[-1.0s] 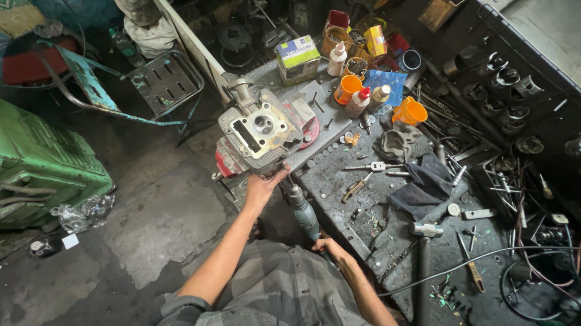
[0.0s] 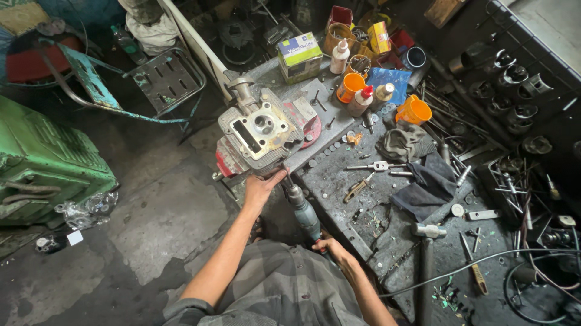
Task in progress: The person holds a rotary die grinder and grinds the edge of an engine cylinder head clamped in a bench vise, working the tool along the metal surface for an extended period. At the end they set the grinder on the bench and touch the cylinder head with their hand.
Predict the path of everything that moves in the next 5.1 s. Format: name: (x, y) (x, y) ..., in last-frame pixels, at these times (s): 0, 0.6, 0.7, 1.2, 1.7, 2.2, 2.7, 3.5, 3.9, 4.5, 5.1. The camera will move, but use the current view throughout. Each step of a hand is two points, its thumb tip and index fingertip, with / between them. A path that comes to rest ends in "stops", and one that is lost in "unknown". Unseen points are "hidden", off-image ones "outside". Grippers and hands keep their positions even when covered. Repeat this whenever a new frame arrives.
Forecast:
left hand: (285, 170)/(284, 166) (285, 169)/(284, 163) (285, 169)/(284, 163) (286, 170)/(284, 163) (287, 174)/(288, 169) (286, 170)/(284, 168) (287, 170)/(287, 169) (287, 170)/(286, 168) (307, 222)/(306, 194) (305, 210)/(301, 200) (304, 208)/(299, 199)
right hand: (307, 244)/(302, 227) (306, 241)/(305, 231) (310, 242)/(304, 227) (309, 243)/(307, 238) (308, 243)/(313, 242) (310, 243)/(311, 240) (310, 244)/(308, 234) (311, 244)/(308, 234) (313, 247)/(306, 229) (316, 223)/(305, 235) (306, 233)/(303, 222)

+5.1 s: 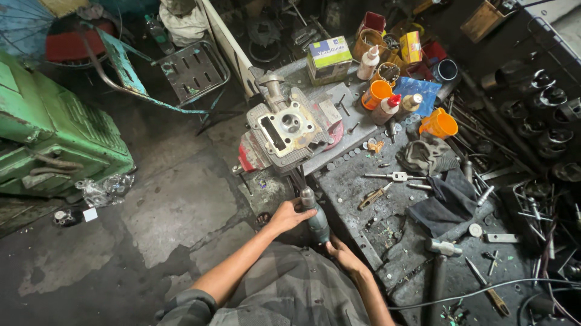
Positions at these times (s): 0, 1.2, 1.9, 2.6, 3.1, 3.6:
blue-gray corded rotary grinder: (317, 220) (317, 216) (317, 219) (317, 225) (383, 250) (444, 220)
left hand: (319, 211)/(314, 201) (317, 209)/(311, 199) (317, 211)/(311, 200) (324, 209)/(323, 191) (314, 216)/(317, 205) (305, 178)/(305, 177)
right hand: (318, 236)/(315, 224) (319, 237)/(322, 225) (319, 237)/(321, 224) (320, 241)/(320, 232) (349, 271)/(352, 265) (430, 229)/(438, 242)

